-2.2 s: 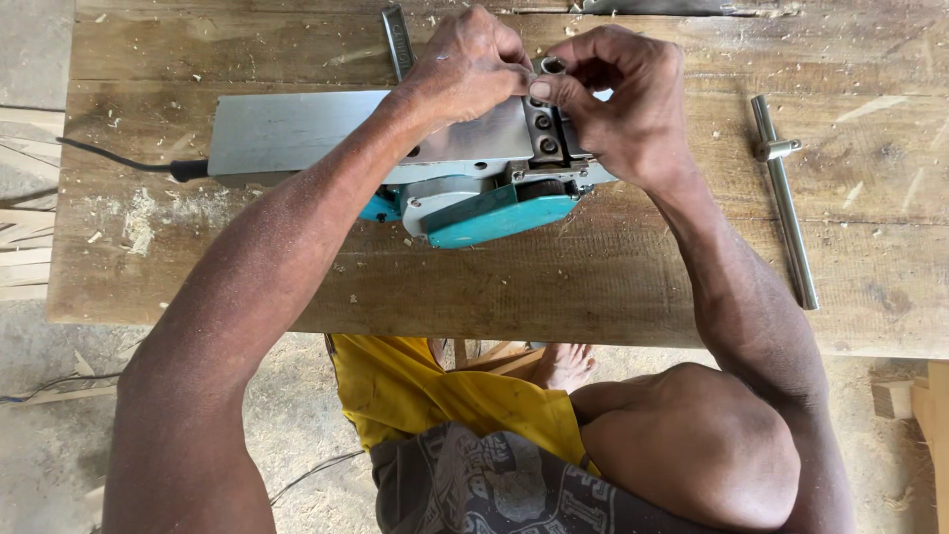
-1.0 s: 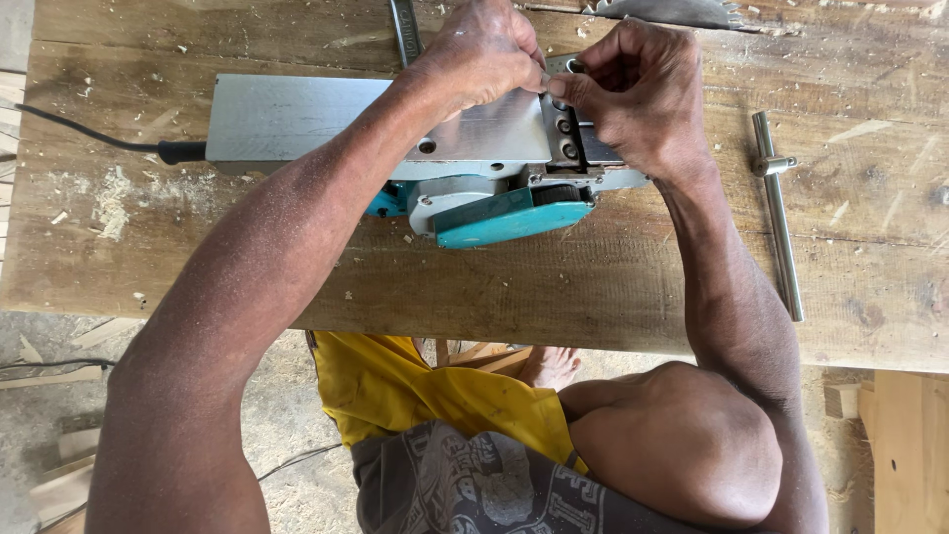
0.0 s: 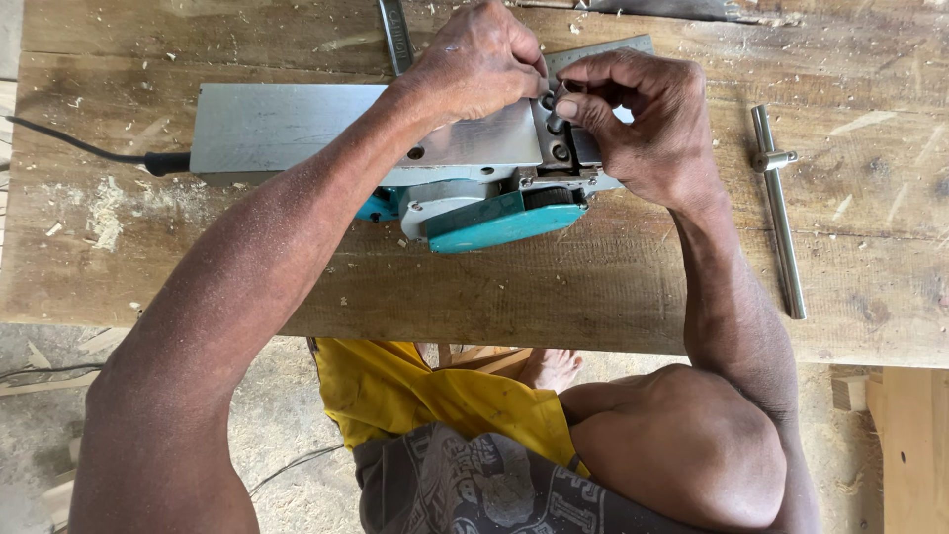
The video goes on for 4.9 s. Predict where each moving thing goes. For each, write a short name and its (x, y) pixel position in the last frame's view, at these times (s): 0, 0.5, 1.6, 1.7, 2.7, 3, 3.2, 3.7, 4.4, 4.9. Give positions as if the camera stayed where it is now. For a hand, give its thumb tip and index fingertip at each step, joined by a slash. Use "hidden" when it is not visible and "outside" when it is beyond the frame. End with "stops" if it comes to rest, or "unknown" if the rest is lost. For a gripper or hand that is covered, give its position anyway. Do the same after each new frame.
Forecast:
small metal socket: (560, 107) (559, 112) (559, 141) (561, 142) (627, 173) (621, 181) stops
left hand: (539, 93)/(537, 83) (540, 92)/(533, 89) (541, 89)/(533, 91) (546, 91)/(535, 87) (539, 90)/(536, 97) (541, 87)/(536, 98) (541, 88)/(539, 96) (543, 87)/(545, 92) (544, 104)/(545, 94) (538, 115)/(543, 95)
right hand: (565, 102)/(566, 86) (565, 116)/(553, 97) (557, 146)/(550, 123) (561, 146)/(545, 129) (569, 164)/(575, 153) (574, 169)/(571, 155) stops

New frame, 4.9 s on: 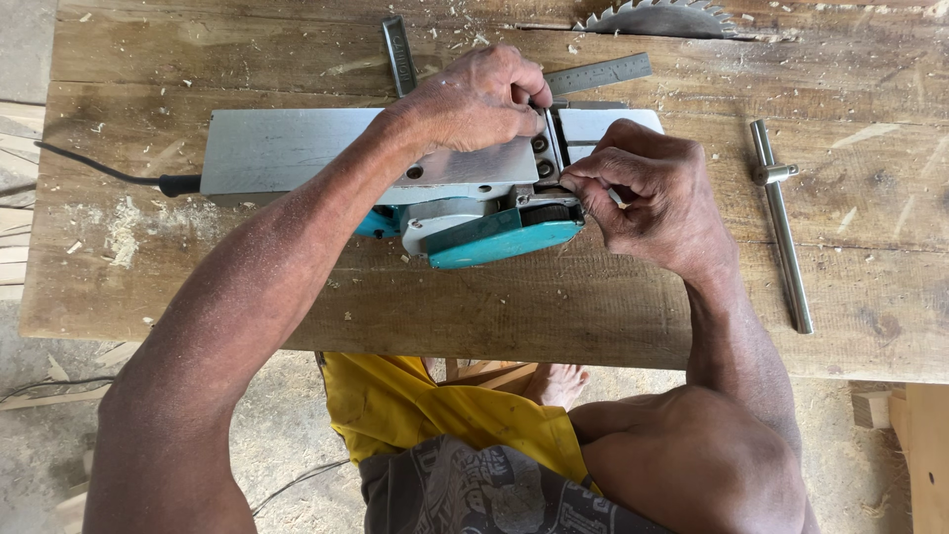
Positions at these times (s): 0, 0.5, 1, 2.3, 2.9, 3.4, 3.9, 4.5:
small metal socket: (615, 196) (615, 192) (637, 125) (547, 163) (553, 152) (556, 141) (544, 138) (553, 125)
left hand: (534, 131)/(539, 111) (536, 132)/(542, 105) (538, 133)/(543, 107) (530, 126)/(539, 110) (540, 128)/(535, 113) (535, 126)/(531, 116) (529, 119)/(534, 100) (518, 109)/(535, 96)
right hand: (574, 181)/(569, 172) (582, 182)/(571, 171) (641, 132)/(603, 110) (551, 166)/(540, 148) (540, 163)/(539, 130) (555, 131)/(549, 111) (552, 134)/(540, 116) (526, 139)/(567, 124)

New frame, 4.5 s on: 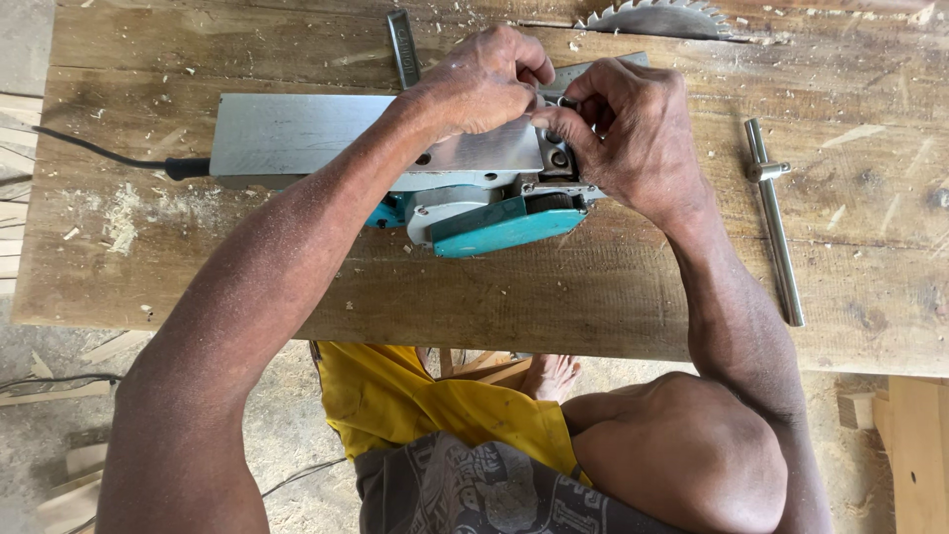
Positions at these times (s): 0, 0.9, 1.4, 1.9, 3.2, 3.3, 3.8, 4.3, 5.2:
small metal socket: (564, 110) (549, 105) (556, 100) (573, 96) (700, 160) (700, 189) (660, 192) hidden hidden
steel try square: (405, 52) (405, 52) (405, 52) (415, 68) (491, 77) (490, 96) (502, 96) (518, 90) (523, 91)
left hand: (526, 98)/(543, 86) (530, 96)/(537, 87) (521, 77)/(536, 50) (406, 56)/(378, 60) (368, 0)/outside (385, 21)/outside (412, 67)/(403, 2) (433, 65)/(426, 15) (439, 66)/(438, 29)
right hand: (537, 123)/(577, 110) (550, 100)/(548, 81) (548, 100)/(557, 86) (550, 115)/(577, 101) (724, 132)/(706, 156) (716, 156)/(703, 176) (697, 167)/(699, 168) (544, 244)/(562, 210) (544, 246)/(541, 214)

